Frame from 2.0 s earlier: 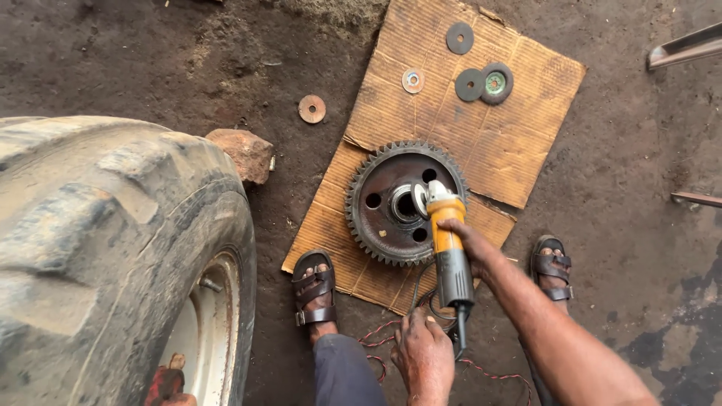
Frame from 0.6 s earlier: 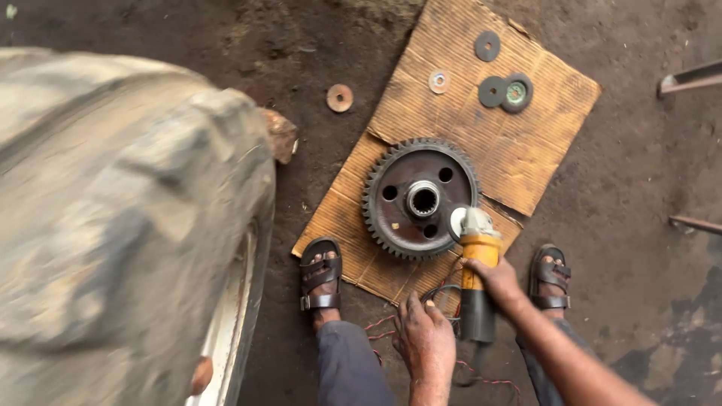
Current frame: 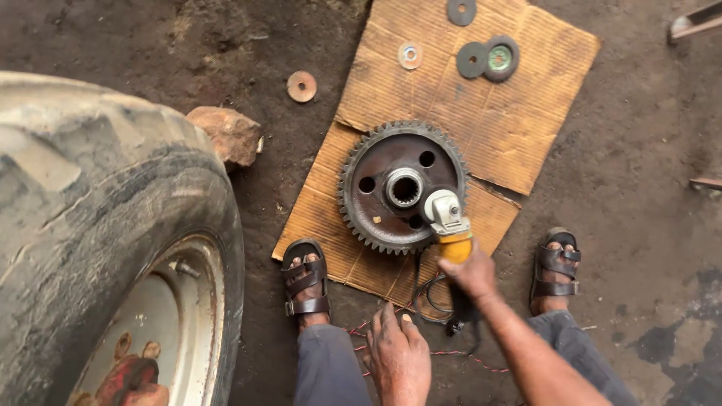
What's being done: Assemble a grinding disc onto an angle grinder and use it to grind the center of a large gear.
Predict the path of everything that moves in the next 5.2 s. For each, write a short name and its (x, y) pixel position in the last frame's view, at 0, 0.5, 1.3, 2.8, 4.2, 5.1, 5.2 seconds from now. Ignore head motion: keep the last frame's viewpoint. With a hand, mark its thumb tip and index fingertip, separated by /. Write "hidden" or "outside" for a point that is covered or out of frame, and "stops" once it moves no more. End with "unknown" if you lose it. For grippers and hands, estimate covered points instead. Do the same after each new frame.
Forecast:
yellow and black angle grinder: (457, 250) (470, 222) (472, 221) (448, 230) (439, 207) (427, 184) (427, 181)
left hand: (405, 316)/(387, 304) (418, 319)/(396, 302) (424, 321)/(402, 309) (420, 316)/(401, 306) (420, 315)/(403, 304) (415, 306)/(405, 301) (414, 305)/(406, 301)
right hand: (439, 260)/(467, 236) (462, 243)/(467, 199) (470, 242)/(472, 195) (448, 253)/(445, 205) (437, 232)/(439, 187) (436, 205)/(425, 169) (435, 199)/(424, 165)

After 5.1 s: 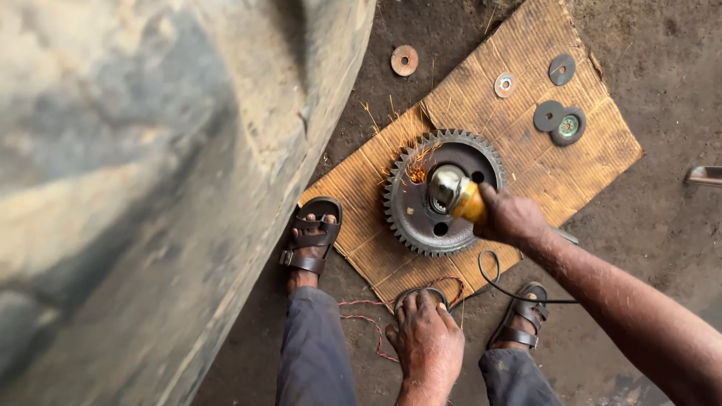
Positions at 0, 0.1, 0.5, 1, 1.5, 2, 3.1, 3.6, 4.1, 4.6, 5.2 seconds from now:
yellow and black angle grinder: (479, 205) (480, 203) (497, 238) (499, 243) (494, 233) (501, 228) (485, 236) (487, 236) (482, 231) (482, 238) (491, 231)
left hand: (442, 307)/(429, 300) (442, 306)/(429, 300) (444, 306)/(429, 300) (445, 307)/(429, 300) (446, 304)/(425, 291) (445, 306)/(431, 300) (446, 304)/(425, 288) (458, 316)/(447, 297) (457, 312)/(442, 305) (450, 301)/(421, 278) (447, 306)/(430, 300)
right hand: (479, 227)/(483, 191) (480, 221)/(484, 187) (504, 249)/(494, 217) (489, 262)/(506, 228) (491, 256)/(502, 216) (500, 245)/(512, 207) (479, 258)/(490, 229) (474, 258)/(491, 230) (472, 253)/(495, 229) (466, 252)/(483, 228) (479, 252)/(499, 217)

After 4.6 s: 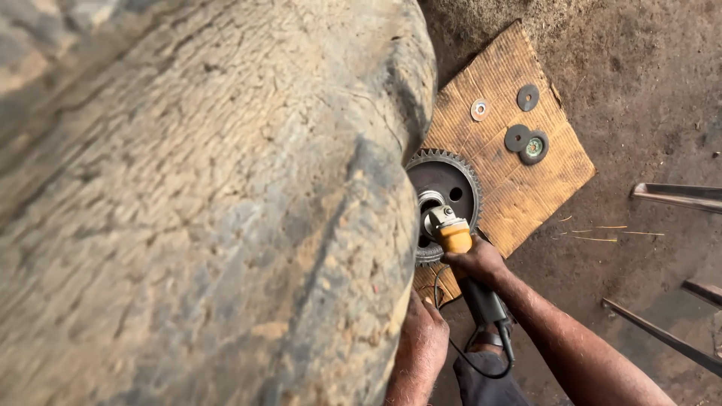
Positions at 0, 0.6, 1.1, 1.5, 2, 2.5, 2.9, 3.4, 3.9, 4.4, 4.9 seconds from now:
left hand: (428, 301)/(403, 279) (426, 304)/(411, 298) (426, 306)/(414, 303) (425, 305)/(413, 300) (427, 305)/(413, 302) (426, 303)/(413, 300) (425, 302)/(413, 298) (427, 302)/(414, 299) (426, 302)/(413, 299) (426, 302)/(412, 298) (425, 302)/(408, 295)
right hand: (445, 259)/(461, 240) (456, 260)/(477, 230) (460, 263)/(479, 224) (459, 264)/(474, 220) (458, 270)/(471, 227) (454, 269)/(466, 227) (449, 267)/(464, 230) (450, 267)/(465, 230) (451, 268)/(464, 230) (458, 264)/(471, 227) (456, 264)/(468, 226)

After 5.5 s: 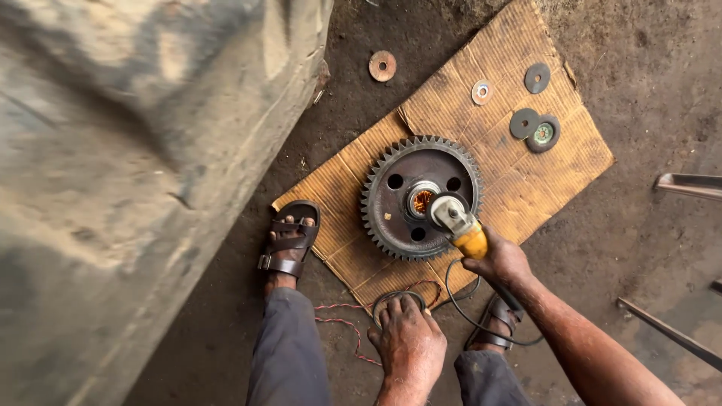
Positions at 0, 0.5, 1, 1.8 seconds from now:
yellow and black angle grinder: (474, 244) (469, 238) (474, 244) (462, 232)
right hand: (465, 263)/(480, 225) (459, 257)/(470, 221) (464, 262)/(475, 225) (454, 250)/(469, 212)

